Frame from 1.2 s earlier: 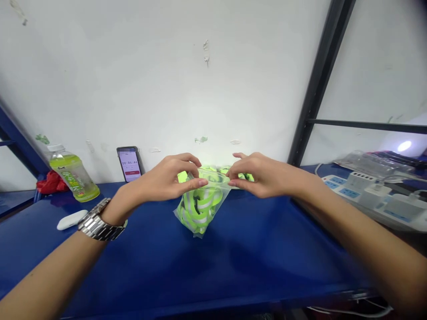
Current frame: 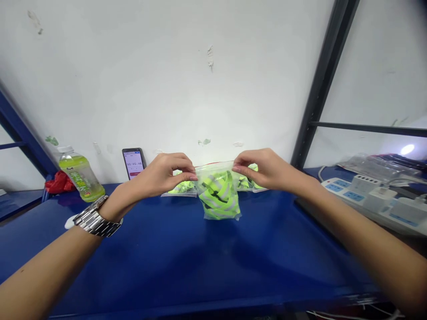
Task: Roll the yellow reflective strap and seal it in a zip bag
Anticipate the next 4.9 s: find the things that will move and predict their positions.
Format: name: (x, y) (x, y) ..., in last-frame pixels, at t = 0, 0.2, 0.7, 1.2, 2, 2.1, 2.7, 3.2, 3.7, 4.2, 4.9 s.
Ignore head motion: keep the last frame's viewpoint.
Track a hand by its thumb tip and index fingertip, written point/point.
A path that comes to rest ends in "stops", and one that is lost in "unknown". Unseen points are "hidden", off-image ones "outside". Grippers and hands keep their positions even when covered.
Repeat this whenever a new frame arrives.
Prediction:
clear zip bag with yellow reflective strap: (218, 192) (218, 191) (218, 196) (221, 196) (220, 196) (220, 197) (220, 199) (220, 199) (219, 200) (219, 202) (219, 206)
left hand: (199, 178)/(195, 180) (200, 182)/(195, 181) (196, 173)/(195, 171) (202, 175)/(200, 175) (198, 176)/(196, 178) (198, 176)/(196, 179) (206, 179)/(204, 182) (207, 180)/(204, 182) (207, 181)/(204, 182) (212, 182)/(211, 188) (210, 188)/(211, 191)
right hand: (235, 171)/(236, 175) (238, 178)/(237, 181) (242, 179)/(237, 177) (242, 176)/(236, 161) (241, 173)/(242, 176) (240, 174)/(241, 177) (236, 177)/(238, 179) (235, 179)/(237, 181) (234, 179)/(236, 182) (227, 183)/(228, 184) (229, 186)/(226, 190)

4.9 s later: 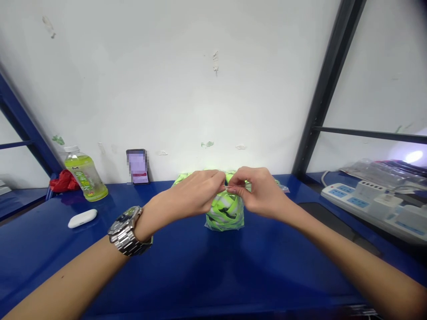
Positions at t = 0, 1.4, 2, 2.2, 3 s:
clear zip bag with yellow reflective strap: (225, 209) (222, 208) (227, 209) (221, 209) (150, 197)
left hand: (216, 191)/(217, 194) (194, 191)/(205, 190) (205, 184)/(208, 186) (224, 206)/(225, 187) (143, 212)/(152, 199)
right hand: (235, 189)/(232, 193) (248, 186)/(243, 190) (254, 189)/(256, 194) (238, 187)/(238, 193) (190, 189)/(185, 184)

